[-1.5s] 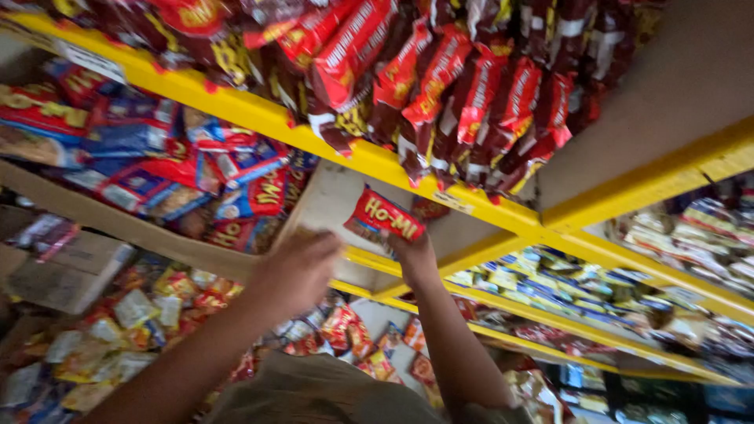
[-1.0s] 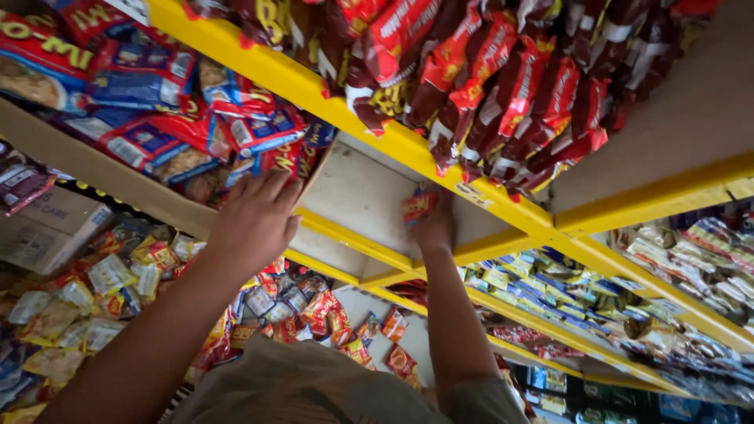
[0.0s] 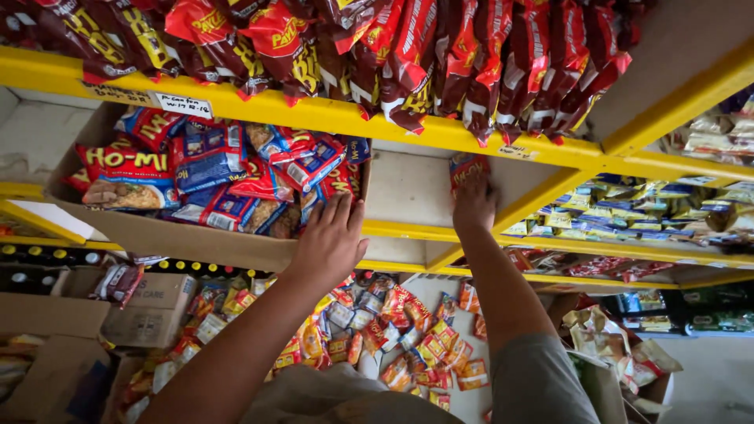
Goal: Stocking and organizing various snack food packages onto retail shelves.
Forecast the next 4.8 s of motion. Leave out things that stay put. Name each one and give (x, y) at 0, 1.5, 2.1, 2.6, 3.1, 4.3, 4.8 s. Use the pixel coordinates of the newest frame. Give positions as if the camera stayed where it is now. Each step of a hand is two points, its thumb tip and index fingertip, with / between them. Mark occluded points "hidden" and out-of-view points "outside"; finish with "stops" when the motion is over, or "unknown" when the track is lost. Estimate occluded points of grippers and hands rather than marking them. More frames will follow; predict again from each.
cardboard box of Ho-Mi noodles: (218, 183) (241, 198) (247, 201) (228, 298) (256, 390) (350, 271) (357, 258)
red and blue Ho-Mi noodle packet: (469, 177) (486, 201) stops
left hand: (366, 242)/(358, 201) (104, 190)/(84, 189) (109, 225)/(94, 232) (112, 387)/(95, 422) outside (277, 246)/(268, 251) (322, 264)/(304, 229)
right hand: (459, 199)/(466, 188) (378, 198)/(389, 208) (385, 205)/(394, 220) (367, 256)/(365, 254) (365, 330)/(365, 329) (427, 262)/(438, 269) (412, 283)/(417, 277)

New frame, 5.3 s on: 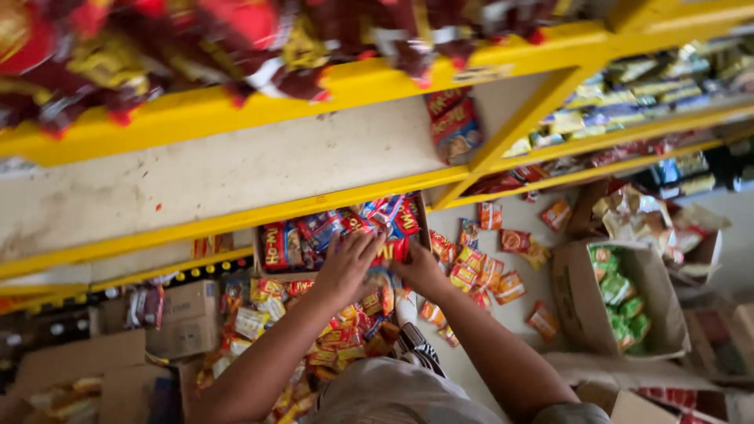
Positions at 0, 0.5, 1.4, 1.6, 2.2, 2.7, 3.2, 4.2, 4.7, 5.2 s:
red and blue Ho-Mi noodle packet: (456, 133) (456, 133) (440, 159) (442, 166) (475, 147) (468, 140) (456, 169) (464, 161) (461, 144) (461, 144)
red and blue Ho-Mi noodle packet: (384, 259) (409, 189) (358, 160) (358, 160) (358, 160) (358, 160) (358, 160) (358, 160) (374, 168) hidden
left hand: (372, 280)/(381, 231) (410, 189)/(382, 177) (407, 147)/(398, 113) (430, 141)/(425, 111) (420, 110)/(414, 89) (445, 115)/(443, 101) (456, 168)/(438, 153) (457, 137)/(458, 129) (380, 166)/(378, 129) (412, 129)/(407, 102)
right hand: (387, 261)/(394, 247) (411, 219)/(425, 196) (412, 195)/(428, 177) (413, 205)/(426, 182) (433, 195)/(457, 161) (422, 169)/(439, 146) (444, 199)/(450, 193) (444, 196)/(448, 176) (430, 212)/(428, 199) (432, 211)/(427, 196)

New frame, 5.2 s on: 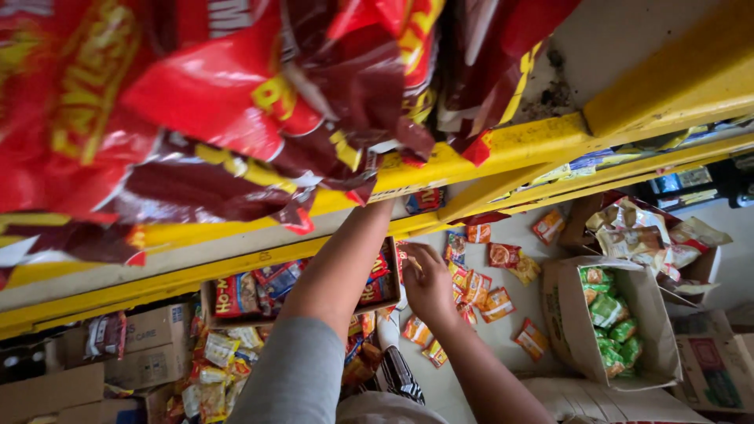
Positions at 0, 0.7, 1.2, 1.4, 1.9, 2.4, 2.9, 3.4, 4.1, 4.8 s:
red and blue Ho-Mi noodle packet: hidden hidden (345, 270) (344, 268) (379, 283) (420, 239) (442, 191) (454, 208) (478, 242) (478, 242)
red and blue Ho-Mi noodle packet: hidden hidden hidden hidden hidden hidden hidden hidden (350, 296) (312, 330)
left hand: (387, 162)/(382, 130) (395, 150)/(390, 136) (349, 253)/(341, 261) (344, 242)/(337, 247) (382, 308)/(375, 303) (388, 250)/(383, 222) (411, 185)/(396, 167) (400, 152)/(411, 147) (326, 296)/(322, 288) (290, 316)/(292, 314)
right hand: (409, 263)/(403, 245) (413, 212)/(414, 179) (404, 304)/(395, 295) (393, 307)/(384, 298) (390, 295)/(395, 277) (410, 254)/(430, 227) (431, 216)/(434, 200) (422, 217)/(429, 179) (371, 309)/(367, 293) (338, 365)/(315, 355)

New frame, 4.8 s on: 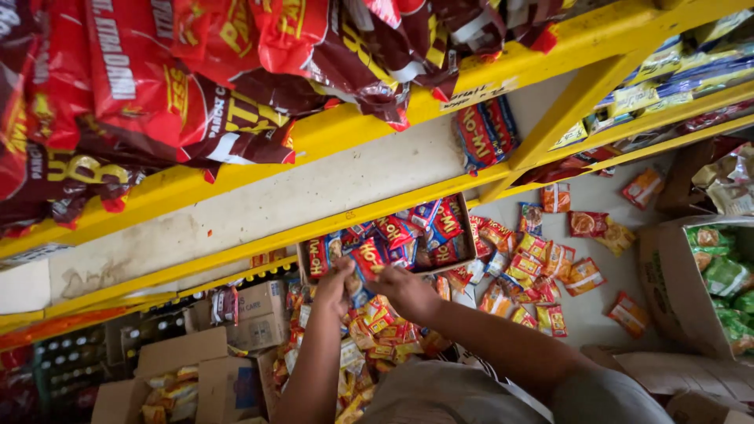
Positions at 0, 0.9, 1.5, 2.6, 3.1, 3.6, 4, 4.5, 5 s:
red and blue Ho-Mi noodle packet: (365, 266) (449, 134) (463, 136) (470, 145) stops
red and blue Ho-Mi noodle packet: hidden hidden hidden (405, 247) (386, 268) (424, 163) (435, 163) (446, 162) (454, 155)
left hand: (347, 261)/(349, 261) (425, 137)/(432, 126) (399, 183)/(412, 190) (402, 237)/(407, 240) (375, 222)/(378, 231) (386, 175)/(378, 159) (423, 130)/(426, 113) (440, 115)/(436, 104) (415, 112)/(417, 111)
right hand: (389, 293)/(368, 282) (448, 143)/(454, 119) (441, 162)/(450, 157) (417, 251)/(410, 243) (411, 256)/(402, 245) (435, 173)/(446, 166) (414, 110)/(422, 99) (421, 88)/(439, 58) (431, 105)/(434, 79)

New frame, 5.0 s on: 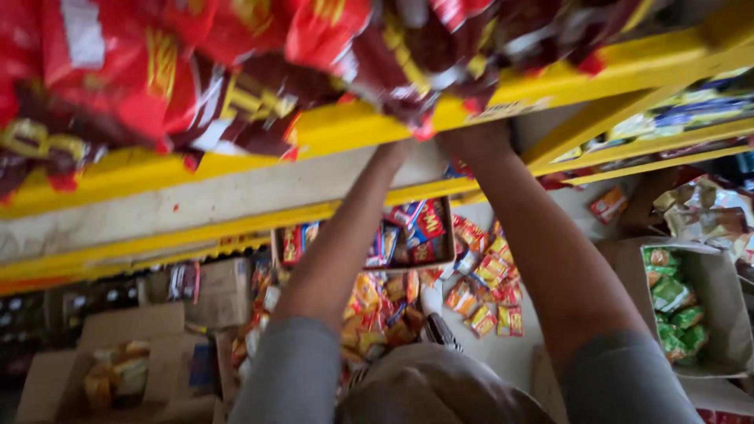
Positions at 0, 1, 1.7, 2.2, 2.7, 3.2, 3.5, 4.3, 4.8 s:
red and blue Ho-Mi noodle packet: hidden (376, 260) (424, 163) (423, 172) (423, 173) (422, 171) (440, 168) stops
red and blue Ho-Mi noodle packet: hidden hidden hidden hidden (382, 256) (381, 251) (372, 247) (402, 168) hidden
left hand: (416, 114)/(417, 112) (374, 277)/(360, 261) (404, 175)/(398, 152) (408, 154)/(430, 143) (364, 230)/(367, 232) (394, 269)/(363, 243) (380, 267)/(365, 254) (368, 172)/(366, 147) (412, 134)/(407, 125)
right hand: (437, 111)/(443, 84) (396, 271)/(389, 267) (421, 171)/(440, 151) (422, 161)/(435, 135) (417, 173)/(419, 153) (417, 172)/(418, 149) (422, 205)/(414, 184) (405, 150)/(409, 131) (417, 97)/(420, 73)

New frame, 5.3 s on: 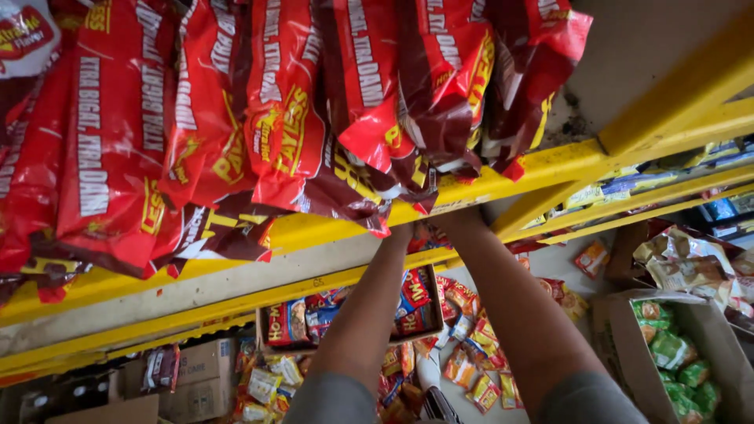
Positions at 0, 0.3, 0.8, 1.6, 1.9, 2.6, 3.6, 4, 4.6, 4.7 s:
red and blue Ho-Mi noodle packet: hidden hidden (379, 306) (396, 314) (391, 253) (395, 242) (396, 236) (400, 243) (395, 238) (395, 239)
red and blue Ho-Mi noodle packet: hidden hidden hidden (336, 332) (336, 332) hidden (350, 289) (367, 286) hidden hidden
left hand: (419, 192)/(414, 183) (399, 164)/(394, 153) (387, 274)/(387, 279) (399, 342)/(388, 319) (383, 267)/(361, 241) (369, 232)/(366, 217) (344, 279)/(335, 278) (350, 287)/(349, 285) (374, 199)/(374, 185) (374, 200)/(371, 188)
right hand: (408, 152)/(411, 130) (409, 163)/(412, 142) (404, 291)/(398, 278) (400, 309)/(397, 304) (395, 260)/(406, 227) (380, 214)/(382, 188) (383, 219)/(388, 190) (386, 214)/(388, 184) (379, 213)/(384, 183) (380, 212)/(384, 185)

